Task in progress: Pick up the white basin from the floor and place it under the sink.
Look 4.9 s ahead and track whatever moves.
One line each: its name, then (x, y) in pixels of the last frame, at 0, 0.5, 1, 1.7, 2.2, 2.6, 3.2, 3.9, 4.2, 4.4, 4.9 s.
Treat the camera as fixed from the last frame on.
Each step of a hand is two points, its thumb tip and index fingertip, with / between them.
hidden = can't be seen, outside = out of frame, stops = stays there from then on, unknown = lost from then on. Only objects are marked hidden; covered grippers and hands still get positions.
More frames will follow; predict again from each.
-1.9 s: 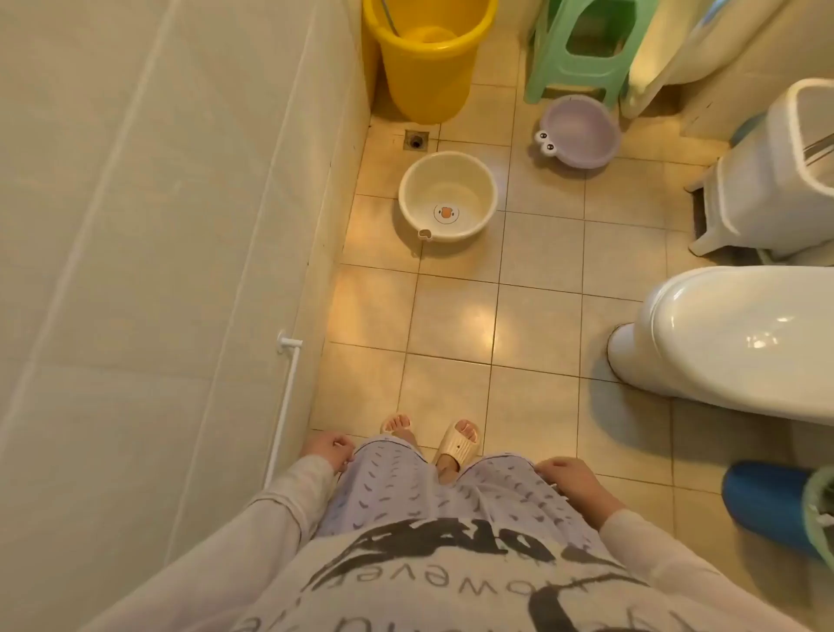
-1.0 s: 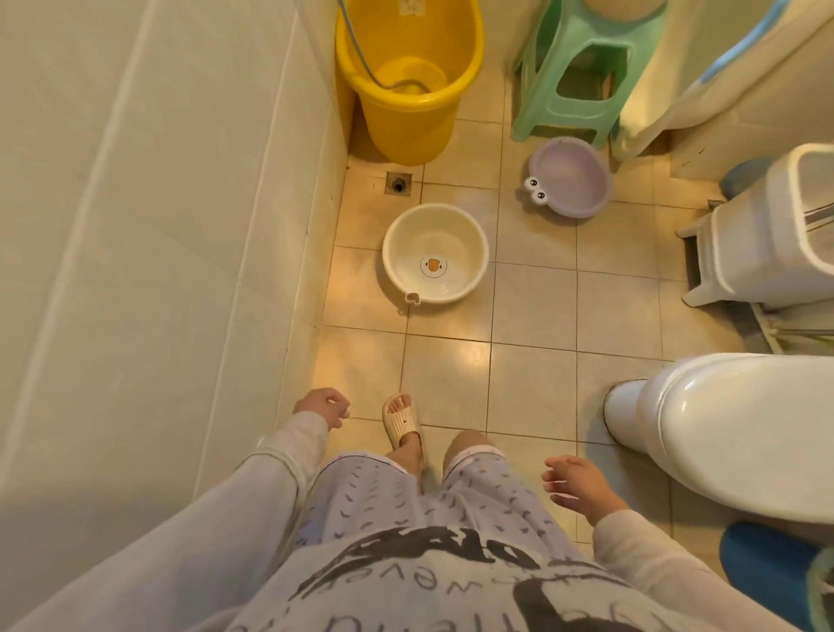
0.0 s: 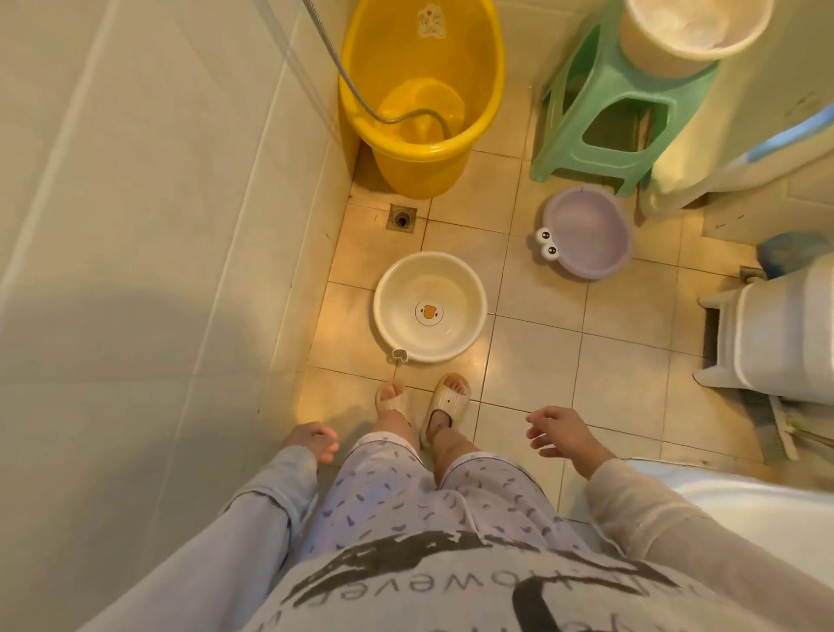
white basin with duck picture: (430, 308) (430, 308) (430, 308) (433, 306) (443, 321) (478, 335) (516, 413) outside outside outside outside
left hand: (327, 437)/(336, 443) (370, 361)/(374, 363) (369, 309)/(368, 313) (376, 312)/(370, 316) (355, 320)/(347, 323) (379, 321)/(371, 317) (476, 312)/(475, 303) (512, 624)/(518, 607) outside outside outside
right hand: (533, 416)/(527, 423) (514, 388)/(508, 394) (474, 331)/(488, 329) (481, 332)/(488, 329) (525, 354)/(531, 346) (566, 380)/(574, 369) (529, 517)/(544, 515) outside outside outside outside

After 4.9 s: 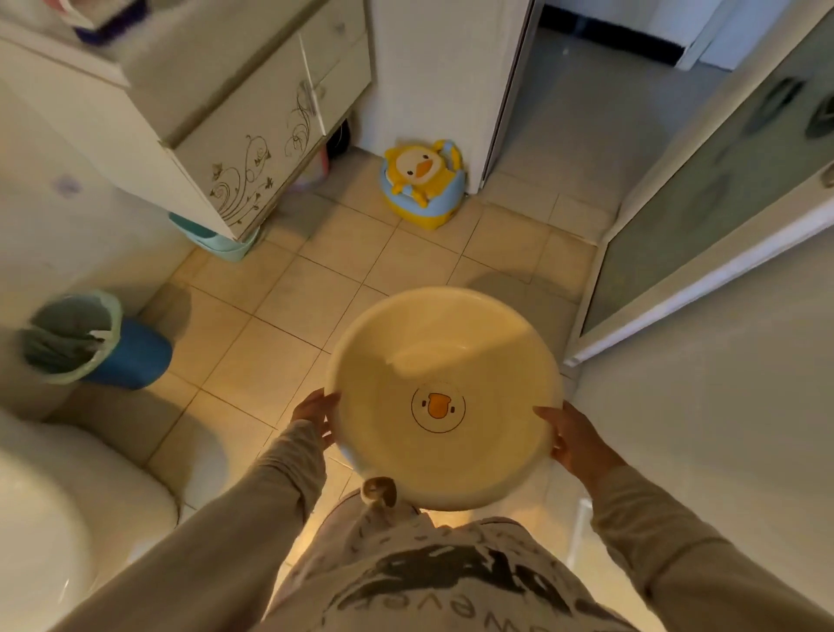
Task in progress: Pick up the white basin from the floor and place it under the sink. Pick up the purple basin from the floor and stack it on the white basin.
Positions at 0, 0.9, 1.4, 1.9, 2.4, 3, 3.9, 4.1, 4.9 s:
white basin with duck picture: (443, 399) (455, 214) (429, 190) (390, 176) (392, 215) (338, 242) (303, 238) stops
left hand: (342, 395)/(331, 389) (382, 231)/(371, 240) (381, 223)/(370, 240) (344, 212)/(338, 228) (370, 254)/(367, 263) (321, 270)/(318, 273) (353, 276)/(355, 278) (395, 270)/(396, 266) (392, 233)/(387, 233)
right hand: (532, 407)/(537, 395) (522, 194)/(520, 195) (476, 149)/(471, 157) (433, 135)/(430, 143) (416, 174)/(413, 180) (365, 217)/(363, 218) (386, 215)/(385, 214) (425, 201)/(424, 204) (428, 124)/(436, 118)

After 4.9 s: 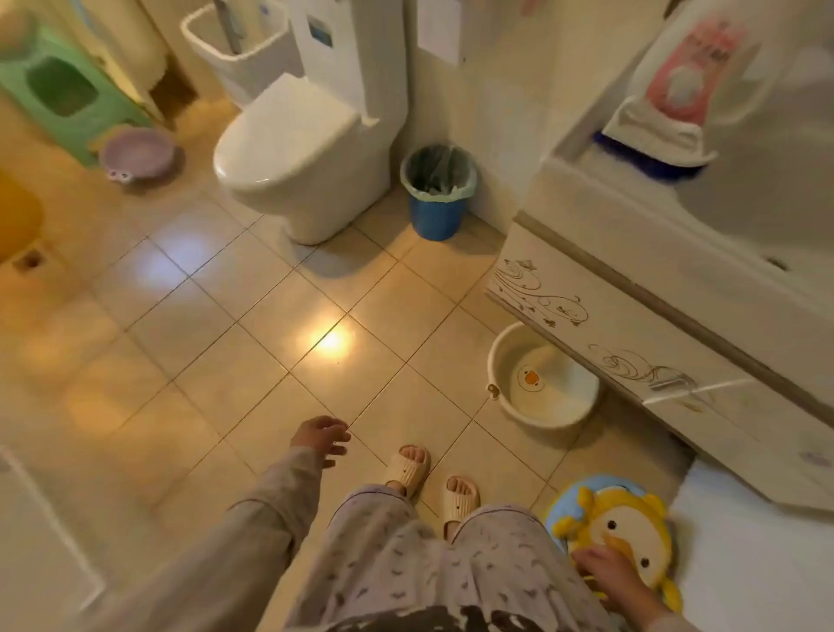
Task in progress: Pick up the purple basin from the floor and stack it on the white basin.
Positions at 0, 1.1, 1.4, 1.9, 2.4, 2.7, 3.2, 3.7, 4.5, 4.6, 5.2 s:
left hand: (343, 435)/(350, 430) (149, 532)/(156, 526) (72, 433)/(82, 427) (60, 390)/(60, 381) (2, 298)/(8, 298) outside outside outside (23, 114)/(29, 116) (47, 129)/(51, 130) (112, 173)/(113, 182)
right hand: (575, 556)/(577, 572) (352, 381)/(353, 387) (321, 344)/(322, 352) (188, 227)/(195, 237) (135, 179)/(142, 188) (125, 157)/(130, 165) (76, 105)/(75, 108) (47, 46)/(54, 56) (110, 97)/(114, 104) (123, 112)/(124, 116) (164, 162)/(175, 165)

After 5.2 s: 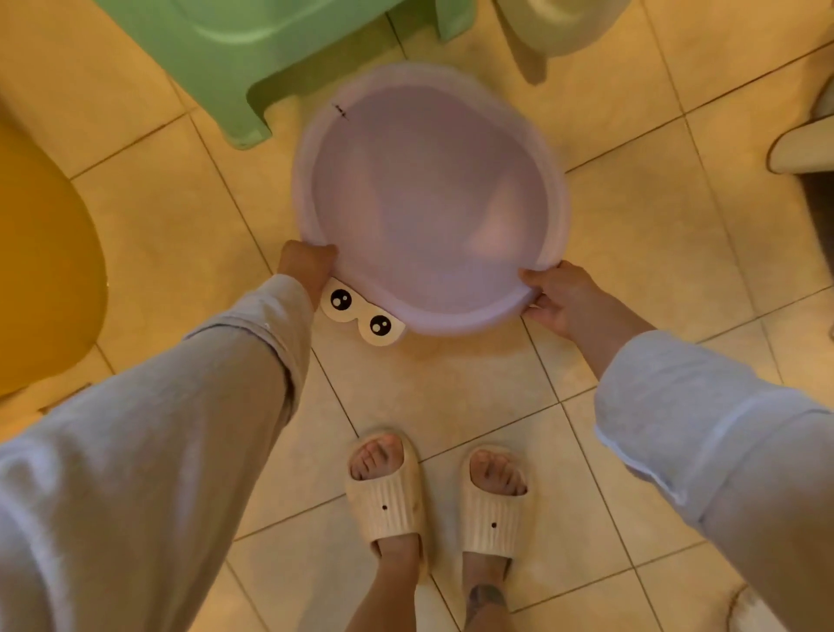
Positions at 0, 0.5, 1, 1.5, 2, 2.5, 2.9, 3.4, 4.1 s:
purple basin with cartoon eyes: (430, 199) outside hidden hidden hidden hidden hidden hidden hidden
left hand: (338, 254)/(323, 254) outside unknown
right hand: (513, 276)/(523, 266) outside unknown

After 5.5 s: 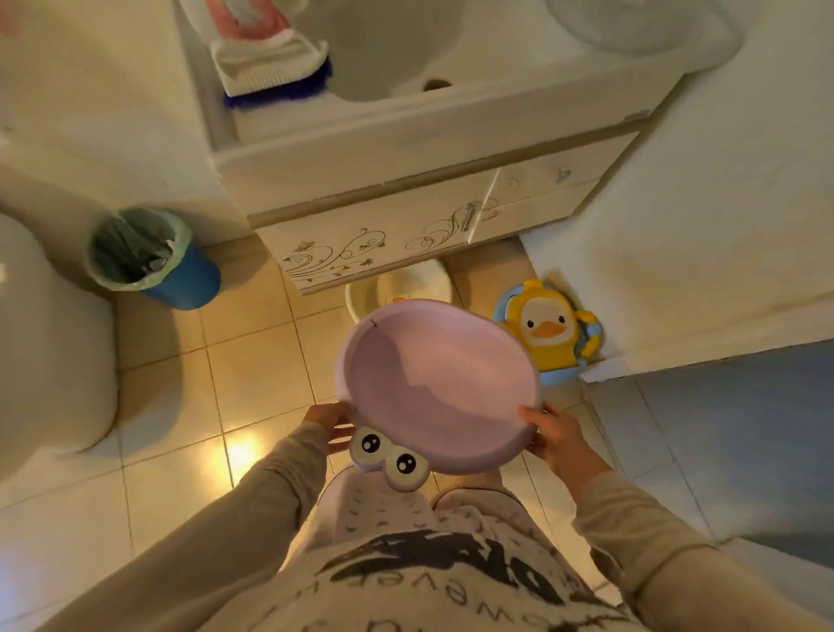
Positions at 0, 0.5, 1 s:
purple basin with cartoon eyes: (439, 386) (468, 350) (438, 352)
left hand: (356, 413)/(358, 414) (425, 409)/(428, 402) (406, 386)/(407, 383)
right hand: (517, 410)/(519, 400) (530, 333)/(528, 325) (486, 341)/(484, 336)

